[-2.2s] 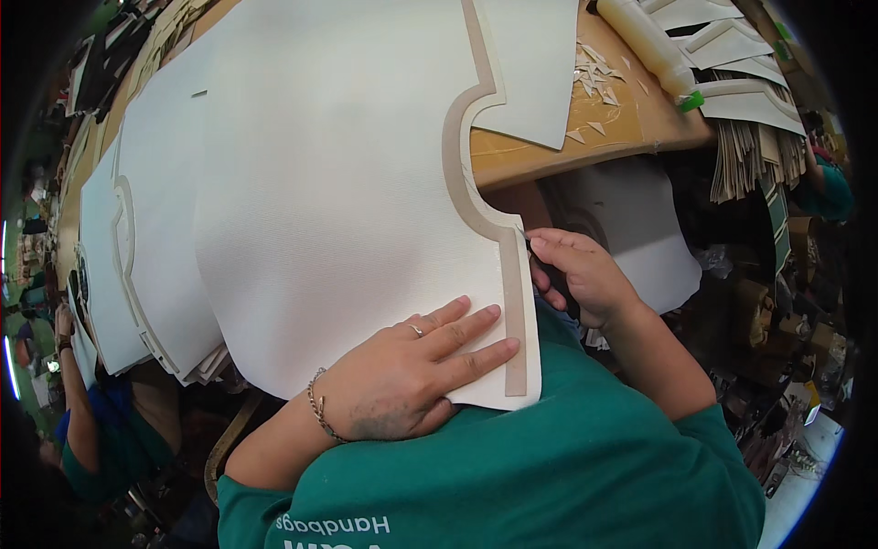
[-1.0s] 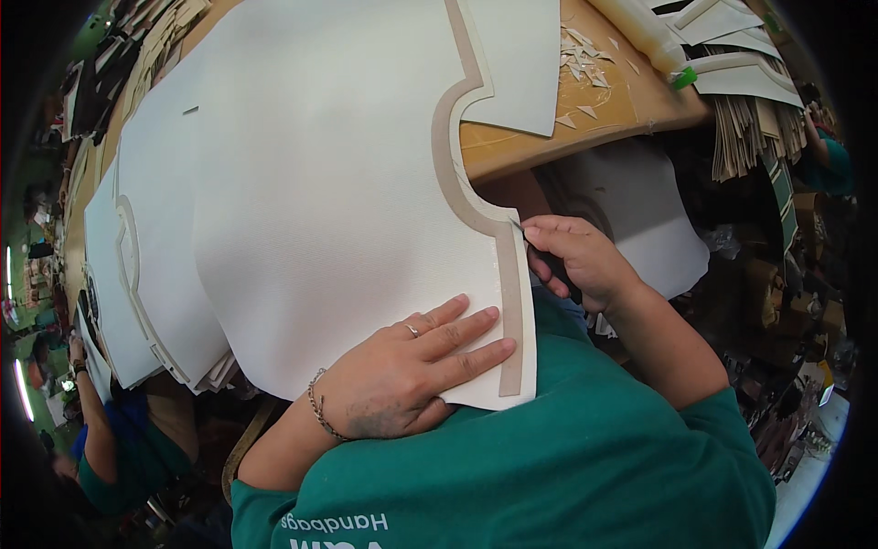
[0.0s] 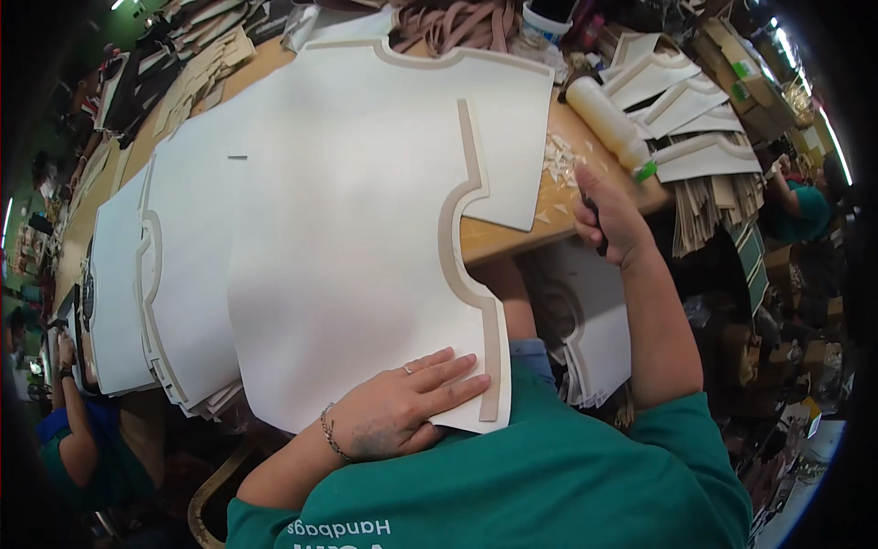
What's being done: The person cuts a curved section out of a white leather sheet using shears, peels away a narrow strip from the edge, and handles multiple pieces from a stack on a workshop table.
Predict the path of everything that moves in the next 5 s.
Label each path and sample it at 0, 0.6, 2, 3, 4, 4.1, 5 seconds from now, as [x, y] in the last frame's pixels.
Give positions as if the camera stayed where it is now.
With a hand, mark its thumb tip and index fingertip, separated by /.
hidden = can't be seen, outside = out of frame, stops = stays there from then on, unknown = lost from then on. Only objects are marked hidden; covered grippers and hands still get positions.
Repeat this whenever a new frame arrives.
white leather panel with beige trim: [350, 254] [351, 270] [379, 262] [371, 242] [369, 241] [370, 244] [343, 280]
black thread snips: [594, 220] [590, 156] [548, 103] hidden hidden hidden [561, 228]
glue bottle with green cap: [606, 124] [606, 124] [606, 124] [666, 106] [625, 64] [619, 66] [611, 76]
left hand: [435, 424]/[485, 381] [460, 401]/[499, 360] [286, 141]/[284, 133] [257, 169]/[260, 158] [255, 172]/[258, 162] [254, 174]/[258, 165] [267, 215]/[270, 221]
right hand: [579, 168]/[577, 194] [572, 146]/[583, 160] [522, 129]/[541, 112] [660, 107]/[687, 127] [614, 65]/[643, 80] [608, 66]/[637, 80] [553, 252]/[538, 213]

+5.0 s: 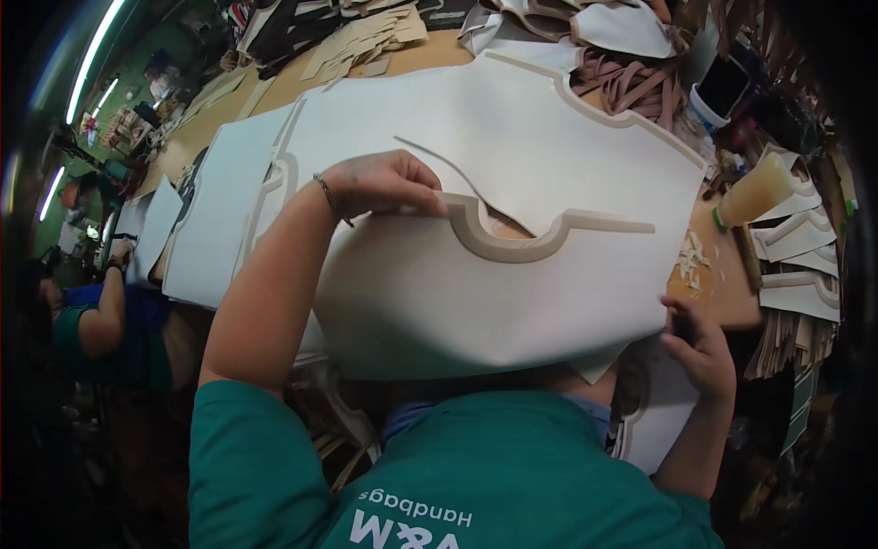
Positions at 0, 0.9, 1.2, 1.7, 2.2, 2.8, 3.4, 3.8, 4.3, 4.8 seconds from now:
white leather panel with beige trim: [487, 302] [466, 363] [464, 367] [472, 370] [470, 376] [512, 390] [468, 237] [475, 259] [525, 301] [547, 295]
black thread snips: [679, 325] [503, 301] [506, 302] [517, 306] [519, 312] [594, 329] [655, 342] [615, 350] [635, 350] [647, 357]
left hand: [437, 212]/[434, 217] [466, 305]/[479, 302] [466, 305]/[479, 303] [481, 312]/[494, 313] [496, 324]/[504, 328] [481, 359]/[484, 352] [649, 73]/[690, 50] [494, 473]/[548, 410] [534, 464]/[579, 416] [524, 472]/[569, 440]
right hand: [665, 344]/[665, 303] [520, 302]/[510, 310] [524, 301]/[516, 311] [531, 306]/[523, 316] [535, 311]/[524, 321] [708, 224]/[705, 218] [611, 357]/[636, 350] [581, 367]/[601, 361] [641, 321]/[627, 323] [655, 331]/[638, 333]

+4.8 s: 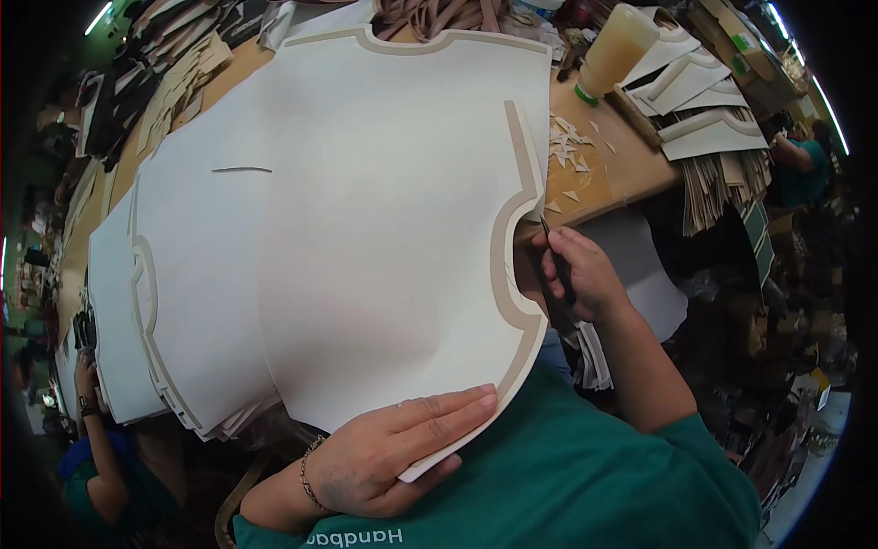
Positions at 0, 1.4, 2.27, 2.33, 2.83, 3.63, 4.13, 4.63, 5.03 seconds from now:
white leather panel with beige trim: [384, 261] [409, 254] [415, 260] [415, 260] [418, 261] [416, 261] stops
black thread snips: [560, 265] [590, 269] [581, 276] [580, 276] [583, 277] [596, 277] [585, 271] stops
left hand: [453, 457]/[489, 402] [446, 464]/[479, 414] [458, 470]/[485, 420] [459, 471]/[486, 420] [447, 470]/[490, 415] [440, 470]/[482, 417] [445, 467]/[482, 418] [445, 470]/[479, 420] [434, 469]/[472, 416]
right hand: [555, 235]/[538, 245] [578, 248]/[570, 264] [569, 252]/[563, 271] [569, 252]/[564, 271] [569, 255]/[566, 273] [572, 259]/[569, 277] [562, 256]/[567, 275] [564, 258]/[566, 278] [563, 260]/[576, 272]

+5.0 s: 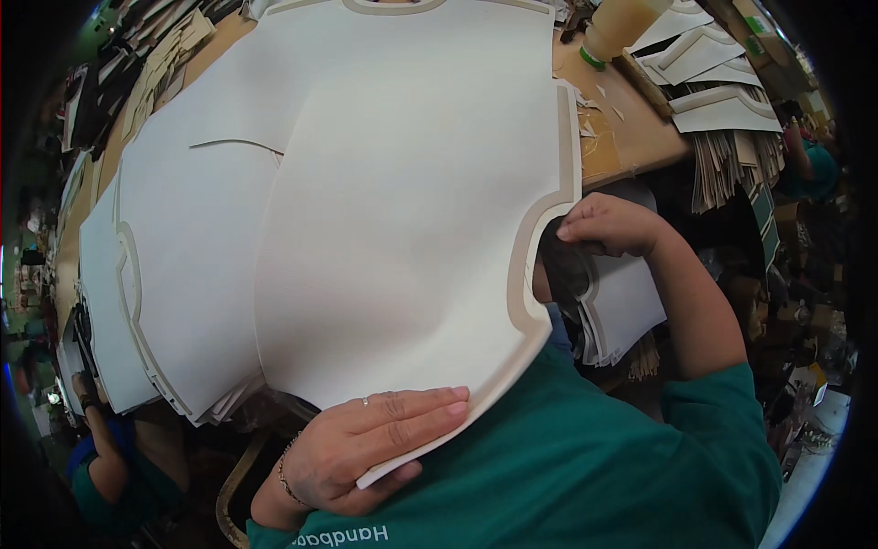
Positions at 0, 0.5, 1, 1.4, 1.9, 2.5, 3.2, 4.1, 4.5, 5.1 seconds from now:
white leather panel with beige trim: [394, 233] [154, 286] [334, 188] [349, 176] [371, 184] [381, 184] [392, 179] [402, 178] [410, 174] [357, 205]
black thread snips: [587, 244] [563, 42] [591, 212] [515, 314] [439, 308] [454, 312] [464, 316] [478, 326] [477, 326] [574, 302]
left hand: [420, 465]/[461, 410] [93, 223]/[121, 169] [261, 394]/[242, 383] [355, 312]/[377, 303] [377, 321]/[386, 310] [378, 321]/[389, 309] [382, 319]/[395, 310] [388, 320]/[407, 312] [390, 322]/[410, 314] [409, 329]/[411, 307]
right hand: [567, 232]/[581, 246] [537, 67]/[541, 44] [567, 209]/[576, 203] [491, 298]/[475, 301] [432, 295]/[440, 322] [439, 293]/[442, 321] [446, 287]/[447, 317] [465, 287]/[458, 317] [470, 282]/[458, 312] [586, 270]/[555, 295]

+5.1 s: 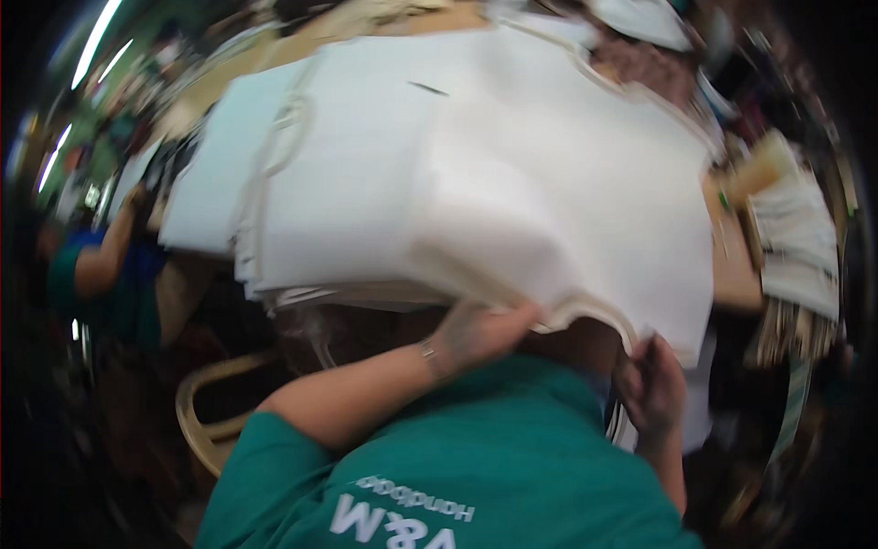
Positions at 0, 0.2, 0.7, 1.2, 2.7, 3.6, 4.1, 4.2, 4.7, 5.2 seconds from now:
white leather panel with beige trim: [556, 206] [554, 144] [400, 160] hidden [377, 158] stops
white leather panel with beige trim: hidden [594, 137] [594, 137] [594, 137] [561, 212] [537, 220] stops
black thread snips: [648, 364] [743, 357] [632, 215] hidden [592, 344] [643, 362] [637, 350] stops
left hand: [530, 318]/[539, 303] [529, 148]/[526, 147] [348, 88]/[312, 70] unknown
right hand: [667, 342]/[636, 353] [768, 357]/[736, 330] [619, 226]/[635, 219] [685, 181]/[708, 188] [575, 371]/[570, 325] [648, 332]/[627, 337] [640, 319]/[628, 336] stops

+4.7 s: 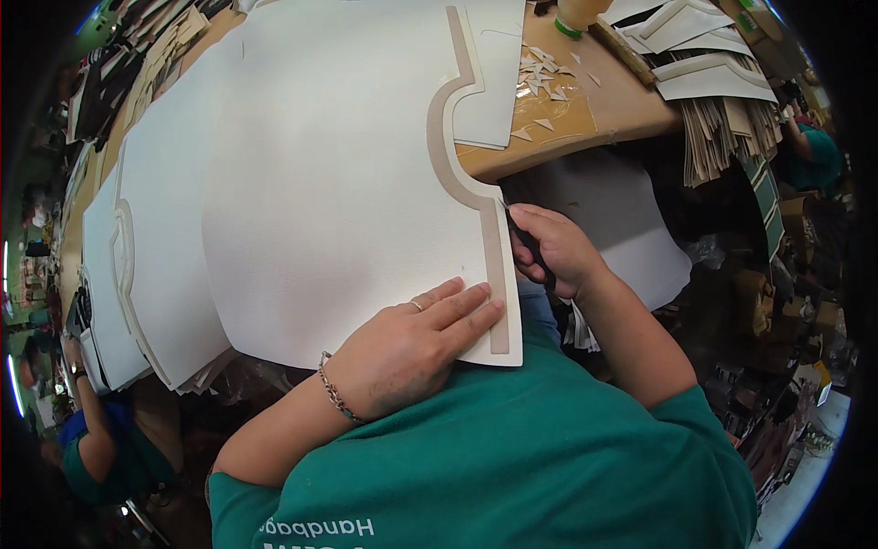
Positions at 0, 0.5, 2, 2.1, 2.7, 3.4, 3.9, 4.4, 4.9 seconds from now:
white leather panel with beige trim: [167, 233] [167, 233] [167, 233] [167, 233] [167, 233] [167, 233] [224, 204] [216, 190] [177, 240]
white leather panel with beige trim: [332, 178] [332, 180] [339, 179] [334, 180] [397, 248] [461, 301] [456, 234] [520, 251] [620, 281]
black thread snips: [530, 244] [531, 241] [509, 184] [506, 181] hidden hidden hidden hidden hidden
left hand: [443, 350]/[498, 305] [444, 354]/[498, 309] [450, 353]/[493, 304] [459, 357]/[499, 308] [415, 225]/[484, 208] [544, 228]/[536, 199] [152, 194]/[133, 220] [120, 177]/[104, 187] [685, 239]/[680, 228]
right hand: [517, 209]/[510, 235] [515, 205]/[511, 231] [486, 189]/[493, 184] [475, 201]/[476, 187] [617, 323]/[573, 333] [708, 380]/[663, 394] [773, 290]/[753, 280] [783, 280]/[783, 289] [829, 324]/[817, 312]

